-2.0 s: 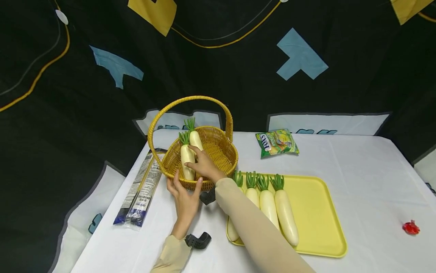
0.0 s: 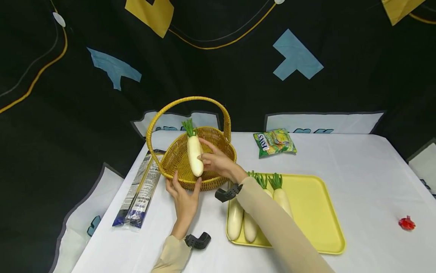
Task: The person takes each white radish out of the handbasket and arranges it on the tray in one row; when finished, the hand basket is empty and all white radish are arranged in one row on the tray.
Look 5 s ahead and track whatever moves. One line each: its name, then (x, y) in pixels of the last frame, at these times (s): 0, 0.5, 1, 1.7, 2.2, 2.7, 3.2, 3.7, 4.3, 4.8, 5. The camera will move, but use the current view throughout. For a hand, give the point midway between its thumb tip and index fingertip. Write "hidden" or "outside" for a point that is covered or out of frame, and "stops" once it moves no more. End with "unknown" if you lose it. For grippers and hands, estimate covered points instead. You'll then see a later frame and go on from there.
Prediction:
white radish with green top: (195, 155) (241, 181) (296, 203) (302, 215) (301, 211) stops
right hand: (195, 148) (241, 171) (294, 192) (297, 204) (292, 204) (286, 196) (262, 159) (205, 139) (196, 147) (190, 149) (192, 151)

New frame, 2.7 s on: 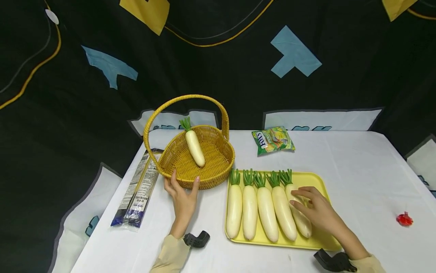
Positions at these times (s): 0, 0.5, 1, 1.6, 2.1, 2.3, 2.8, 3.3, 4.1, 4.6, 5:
right hand: (284, 194) (260, 157) (203, 137) (194, 146) (189, 148) (191, 150) (192, 150) (192, 151) (189, 151) stops

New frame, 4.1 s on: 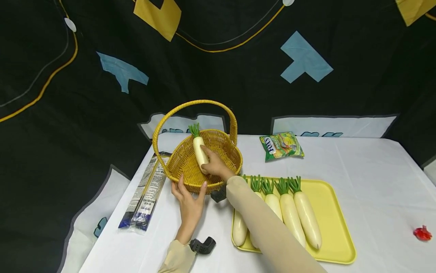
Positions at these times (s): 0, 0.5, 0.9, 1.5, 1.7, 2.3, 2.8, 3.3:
white radish with green top: (201, 153) (198, 154) (197, 153) (208, 148) (218, 153) (292, 178) (327, 208) (326, 217)
right hand: (197, 155) (195, 153) (196, 152) (208, 148) (220, 152) (294, 178) (326, 207) (322, 216)

